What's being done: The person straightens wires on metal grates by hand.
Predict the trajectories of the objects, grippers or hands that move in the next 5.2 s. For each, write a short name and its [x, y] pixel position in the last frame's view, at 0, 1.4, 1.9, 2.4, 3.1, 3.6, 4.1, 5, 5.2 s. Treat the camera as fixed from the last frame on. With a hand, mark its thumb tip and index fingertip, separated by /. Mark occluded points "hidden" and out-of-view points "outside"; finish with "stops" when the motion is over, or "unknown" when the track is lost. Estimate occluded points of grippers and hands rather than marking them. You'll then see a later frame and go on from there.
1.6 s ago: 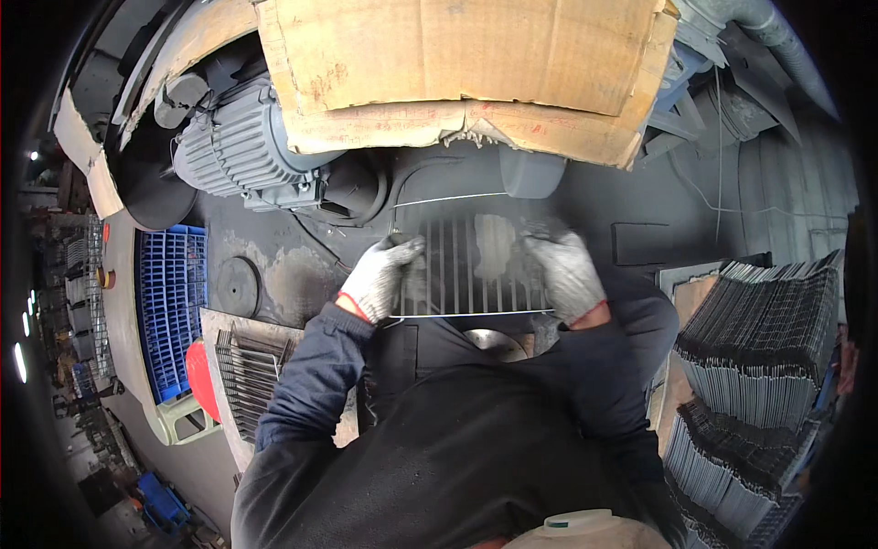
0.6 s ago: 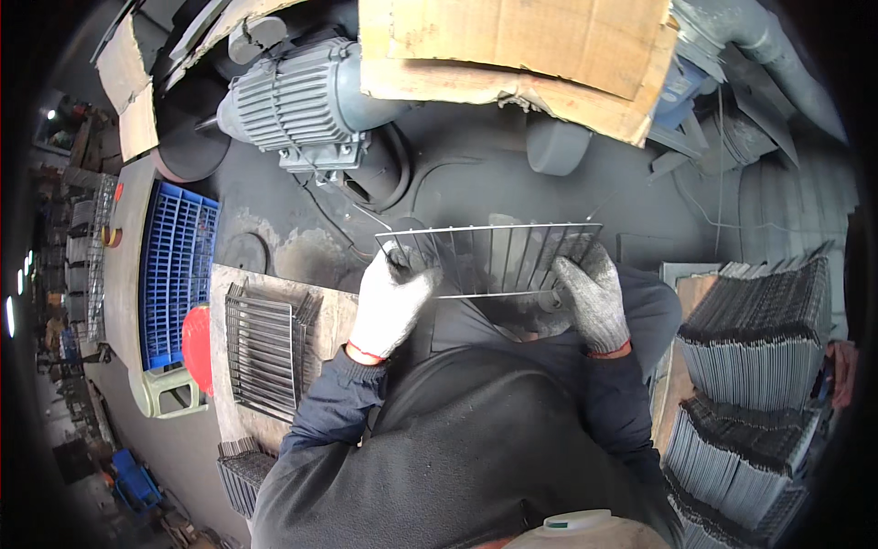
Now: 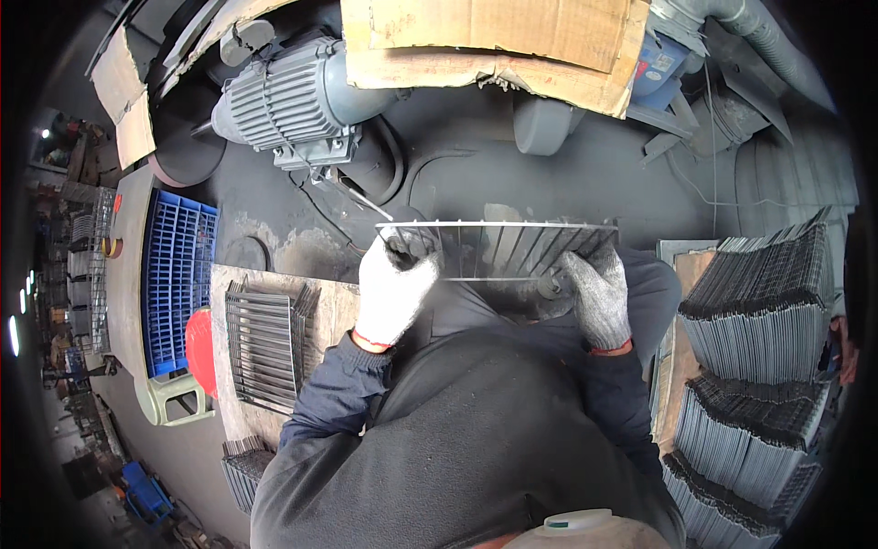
metal wire grate: [497, 250] [509, 244] [550, 229] [512, 211] [526, 210] [496, 211] [494, 214] [512, 244] [507, 250]
left hand: [434, 254]/[424, 243] [449, 249]/[433, 243] [512, 208]/[508, 203] [479, 185]/[477, 184] [490, 186]/[488, 186] [460, 184]/[457, 186] [458, 191]/[454, 189] [453, 241]/[447, 227] [447, 248]/[441, 234]
right hand: [567, 256]/[567, 232] [577, 252]/[665, 219] [605, 215]/[606, 209] [566, 181]/[566, 188] [577, 188]/[576, 189] [550, 183]/[554, 192] [548, 185]/[550, 191] [571, 254]/[579, 236] [569, 257]/[578, 241]

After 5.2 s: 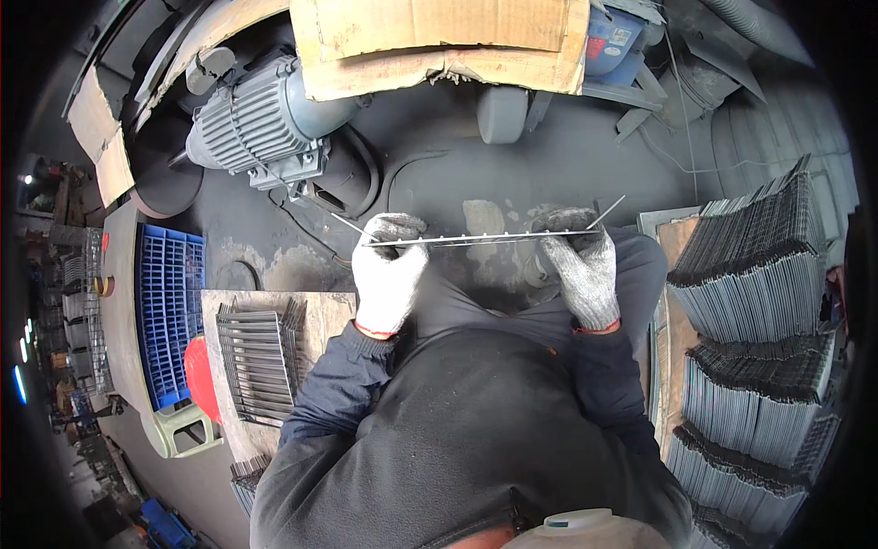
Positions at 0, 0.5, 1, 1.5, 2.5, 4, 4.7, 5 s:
metal wire grate: [480, 239] [474, 236] [479, 232] [471, 236] [504, 200] [621, 175] [550, 207] [528, 223]
left hand: [421, 245]/[413, 231] [411, 242]/[399, 228] [421, 229]/[403, 230] [415, 234]/[398, 226] [463, 187]/[457, 179] [526, 245]/[500, 197] [528, 222]/[522, 203] [506, 230]/[512, 213]
right hand: [543, 238]/[550, 221] [530, 235]/[577, 194] [525, 240]/[618, 197] [524, 245]/[552, 207] [546, 163]/[548, 170] [676, 219]/[657, 189] [612, 214]/[673, 179] [578, 221]/[590, 205]

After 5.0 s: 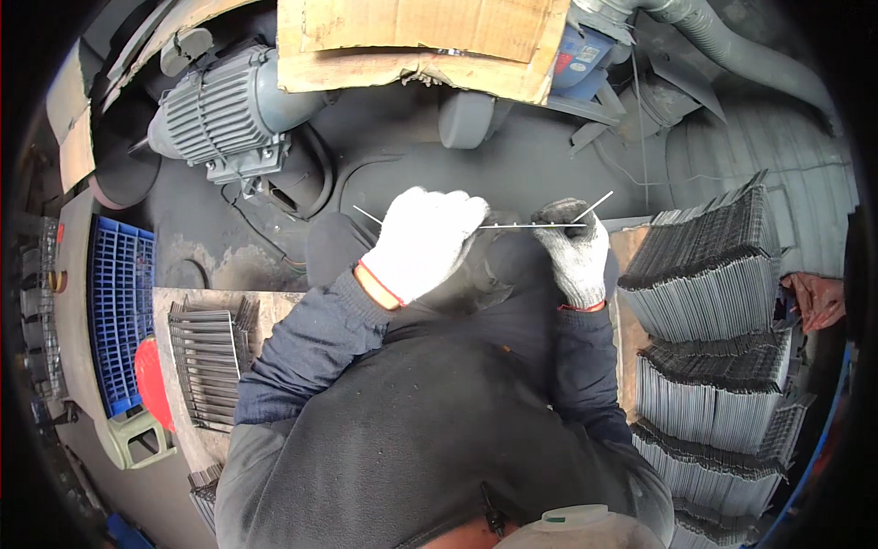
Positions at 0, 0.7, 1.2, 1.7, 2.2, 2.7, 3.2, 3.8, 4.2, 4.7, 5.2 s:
metal wire grate: [487, 226] [476, 210] [470, 205] [472, 200] [473, 202] [452, 209] [416, 214] [432, 241] [451, 207] [457, 189] [415, 248]
left hand: [465, 233]/[472, 216] [424, 212]/[409, 183] [424, 204]/[414, 198] [440, 180]/[428, 183] [436, 182]/[426, 184] [410, 188]/[409, 189] [370, 197]/[375, 196] [390, 219]/[383, 227] [378, 211]/[378, 226] [387, 214]/[380, 204] [409, 265]/[328, 244]
right hand: [535, 226]/[547, 211] [536, 212]/[547, 202] [528, 195]/[534, 187] [523, 171]/[523, 173] [520, 166]/[520, 169] [515, 187]/[512, 187] [471, 192]/[468, 197] [486, 250]/[483, 232] [520, 256]/[554, 224] [475, 252]/[469, 233] [467, 254]/[463, 241]

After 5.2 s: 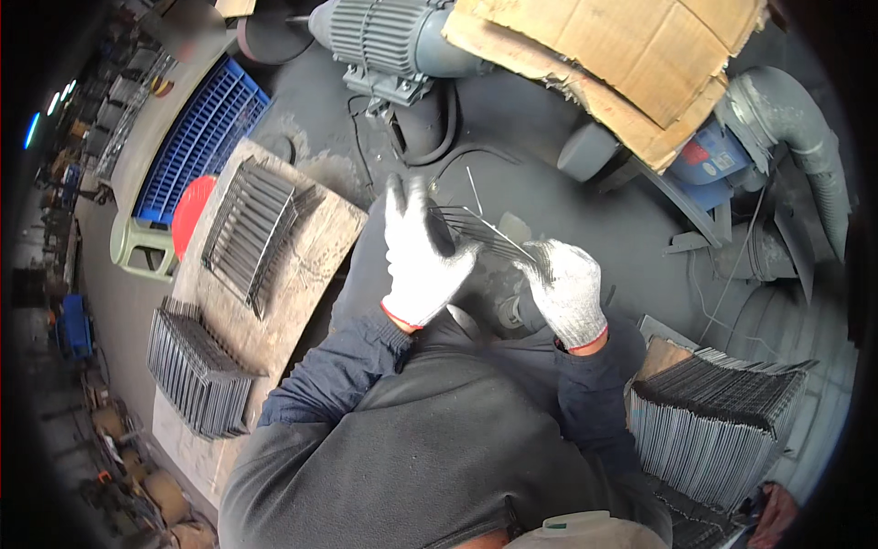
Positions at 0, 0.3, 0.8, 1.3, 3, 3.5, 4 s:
metal wire grate: [483, 233] [501, 253] [526, 261] [548, 285] [741, 396] hidden hidden
metal wire grate: hidden hidden hidden hidden hidden [246, 222] [269, 226]
left hand: [468, 241]/[412, 179] [479, 256]/[465, 237] [504, 258]/[496, 239] [514, 259]/[492, 238] [225, 186]/[218, 186] [215, 188]/[211, 188] [249, 143]/[251, 133]
right hand: [522, 263]/[526, 249] [534, 271]/[534, 253] [526, 285]/[555, 264] [596, 329]/[643, 324] [768, 442]/[775, 444] [718, 444]/[733, 457] [551, 304]/[614, 271]

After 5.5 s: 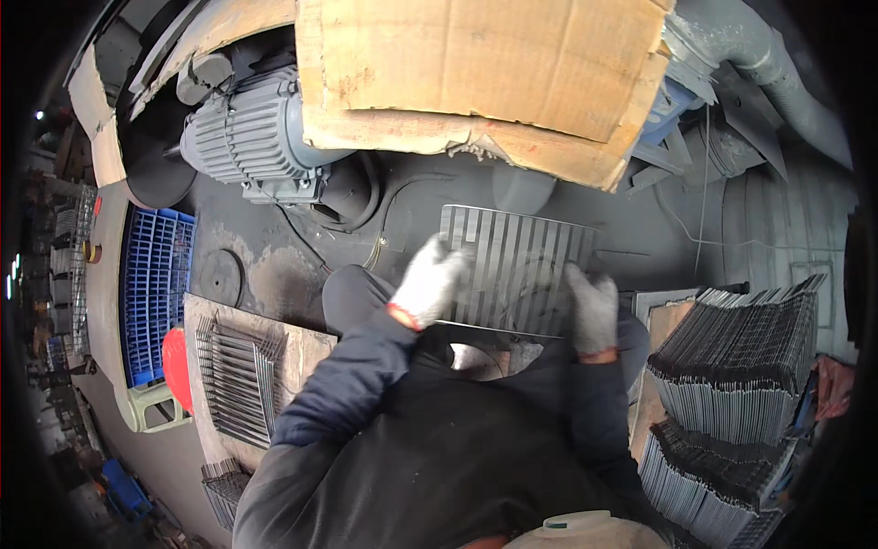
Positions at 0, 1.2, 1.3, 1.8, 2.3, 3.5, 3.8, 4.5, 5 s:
metal wire grate: [513, 270] [553, 279] [511, 270] [542, 277] [536, 278] [482, 328] [476, 328] [495, 269] [519, 298]
left hand: [469, 248]/[466, 246] [510, 256]/[507, 258] [467, 251]/[466, 246] [496, 250]/[501, 246] [504, 250]/[507, 248] [426, 326]/[410, 316] [417, 329]/[401, 320] [436, 303]/[447, 280] [485, 275]/[473, 275]
right hand: [572, 267]/[569, 255] [608, 274]/[603, 268] [570, 258]/[567, 250] [604, 280]/[597, 264] [605, 283]/[600, 264] [550, 337]/[557, 315] [552, 327]/[576, 301] [550, 320]/[555, 294] [581, 289]/[576, 276]

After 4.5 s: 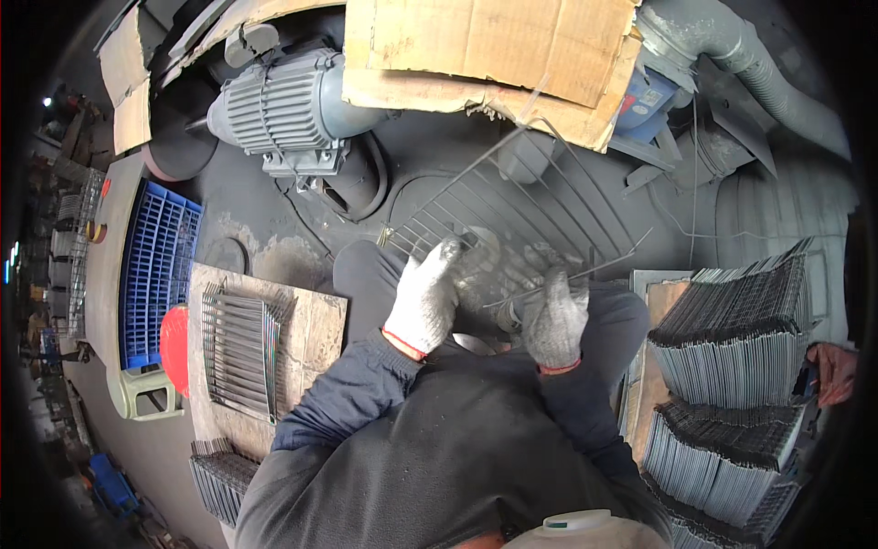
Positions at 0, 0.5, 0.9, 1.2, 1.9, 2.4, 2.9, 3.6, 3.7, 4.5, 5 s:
metal wire grate: [505, 220] [525, 258] [509, 239] [540, 244] [531, 243] [544, 249] [533, 246] [413, 253] [427, 260] [494, 278] [484, 280]
left hand: [452, 246]/[460, 230] [494, 232]/[482, 235] [461, 225]/[455, 223] [508, 231]/[490, 231] [495, 227]/[482, 224] [511, 227]/[506, 228] [503, 218]/[502, 226] [365, 264]/[363, 248] [383, 280]/[381, 262] [439, 286]/[434, 273] [432, 286]/[425, 273]
right hand: [556, 270]/[559, 247] [582, 253]/[576, 244] [559, 226]/[554, 227] [598, 236]/[591, 232] [587, 236]/[583, 230] [602, 255]/[594, 246] [593, 258]/[585, 255] [474, 238]/[469, 224] [491, 244]/[488, 233] [547, 283]/[556, 263] [534, 283]/[545, 265]

